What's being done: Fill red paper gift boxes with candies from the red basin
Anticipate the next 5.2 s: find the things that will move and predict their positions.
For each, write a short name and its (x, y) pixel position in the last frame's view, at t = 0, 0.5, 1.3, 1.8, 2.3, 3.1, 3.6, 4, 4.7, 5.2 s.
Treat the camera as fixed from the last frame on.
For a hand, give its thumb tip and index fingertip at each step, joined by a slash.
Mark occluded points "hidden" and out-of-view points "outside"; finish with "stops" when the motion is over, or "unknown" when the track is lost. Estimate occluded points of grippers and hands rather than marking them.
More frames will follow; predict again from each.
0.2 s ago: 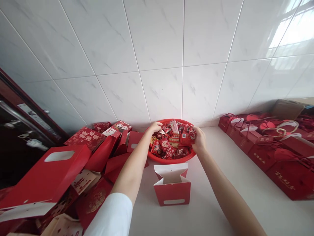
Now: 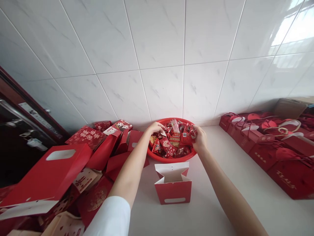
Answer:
handful of red wrapped candies: (193, 133) (192, 134) (186, 134) (181, 141) (178, 143) (184, 149) (175, 153) (176, 155) (178, 151) (194, 137)
red and white snack packet: (161, 133) (164, 134) (167, 130) (163, 142) (157, 148) (142, 188) (162, 191) (165, 186) (168, 187) (160, 178)
left hand: (164, 132)/(164, 129) (169, 133)/(167, 131) (168, 127)/(168, 124) (169, 137)/(166, 136) (157, 139)/(156, 142) (159, 170)/(163, 162) (181, 170)/(180, 168) (177, 161)/(171, 176) (182, 161)/(184, 162) (172, 154)/(173, 153)
right hand: (193, 125)/(193, 128) (192, 125)/(193, 128) (181, 130)/(185, 133) (172, 144)/(175, 140) (174, 142)/(176, 141) (178, 137)/(180, 141) (174, 139)/(174, 141) (177, 140)/(177, 140) (182, 139)/(180, 139) (197, 133)/(199, 133)

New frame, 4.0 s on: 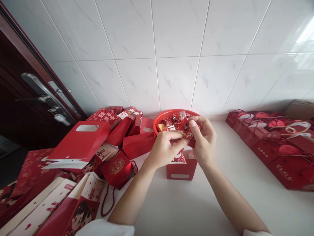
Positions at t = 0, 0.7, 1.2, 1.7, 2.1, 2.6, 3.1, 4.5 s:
red paper gift box with window: (182, 168) (182, 168) (182, 168) (182, 168) (182, 168) (181, 163) (181, 160) (179, 161)
handful of red wrapped candies: (189, 133) (191, 131) (206, 121) (189, 132) (184, 142) (183, 142) hidden hidden
red and white snack packet: (178, 157) (181, 157) (174, 150) (170, 151) (156, 162) (159, 158) (160, 156) (173, 141)
left hand: (190, 138)/(183, 150) (195, 137)/(195, 140) (186, 132)/(185, 133) (185, 134)/(187, 131) (175, 150)/(175, 151) (176, 150)/(174, 151) (177, 152)/(174, 145) (175, 123)/(170, 135)
right hand: (192, 121)/(191, 121) (196, 120)/(194, 121) (209, 118)/(211, 118) (186, 126)/(185, 132) (180, 139)/(179, 142) (179, 138)/(179, 143) (186, 126)/(186, 134) (176, 143)/(175, 140)

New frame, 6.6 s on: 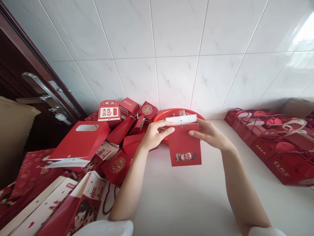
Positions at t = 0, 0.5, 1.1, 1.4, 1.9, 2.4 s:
left hand: (175, 129)/(176, 126) (174, 126)/(172, 113) (175, 127)/(174, 119) (175, 126)/(173, 122) (174, 127)/(174, 125) (176, 125)/(176, 121)
right hand: (190, 131)/(182, 120) (189, 127)/(184, 124) (189, 127)/(185, 124) (190, 127)/(185, 119) (190, 122)/(184, 119) (192, 122)/(189, 122)

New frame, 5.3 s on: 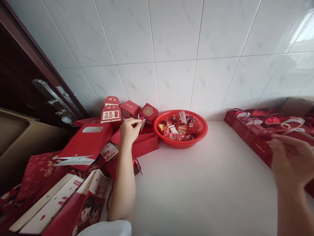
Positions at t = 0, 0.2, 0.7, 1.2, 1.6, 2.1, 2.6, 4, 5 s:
red paper gift box with window: (140, 125) (141, 123) (141, 124) (139, 123) (157, 121) (182, 158) (180, 159) (178, 162) (178, 162)
left hand: (140, 123)/(142, 122) (144, 126)/(145, 124) (139, 127)/(139, 123) (129, 118)/(134, 123) (136, 105)/(139, 109) (182, 138)/(183, 143) (177, 131)/(182, 136) (176, 131)/(178, 127) (182, 122)/(182, 119)
right hand: (274, 138)/(276, 136) (220, 140)/(218, 142) (213, 147)/(210, 148) (211, 148)/(209, 150) (208, 149)/(206, 149) (192, 164)/(190, 153) (199, 153)/(192, 149) (190, 123)/(187, 124) (193, 119)/(192, 118)

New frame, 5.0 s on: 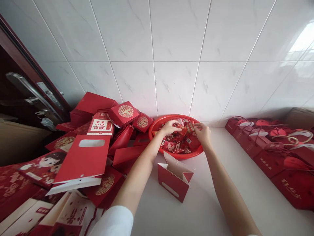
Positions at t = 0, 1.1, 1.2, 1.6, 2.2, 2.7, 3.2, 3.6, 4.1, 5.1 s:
left hand: (181, 130)/(181, 126) (185, 125)/(187, 126) (185, 123)/(186, 125) (186, 131)/(187, 124) (185, 124)/(187, 127) (180, 141)/(182, 139) (183, 135)/(185, 131) (184, 125)/(178, 129) (181, 126)/(177, 129) unknown
right hand: (194, 127)/(192, 125) (189, 127)/(190, 128) (188, 127)/(189, 129) (184, 129)/(186, 126) (189, 127)/(190, 125) (192, 126)/(193, 126) (193, 126)/(194, 125) stops

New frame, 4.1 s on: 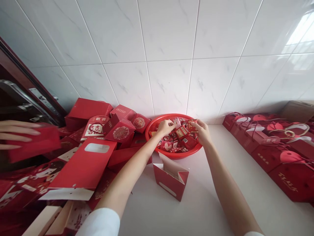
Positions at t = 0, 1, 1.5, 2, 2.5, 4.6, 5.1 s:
small red wrapped candy: hidden hidden hidden hidden (170, 124) (179, 121) (180, 121)
right hand: (190, 121)/(191, 122) (189, 123)/(189, 123) (188, 123)/(189, 123) (188, 123)/(189, 123) (188, 124)/(189, 124) (190, 121)/(190, 122) (184, 124)/(183, 124)

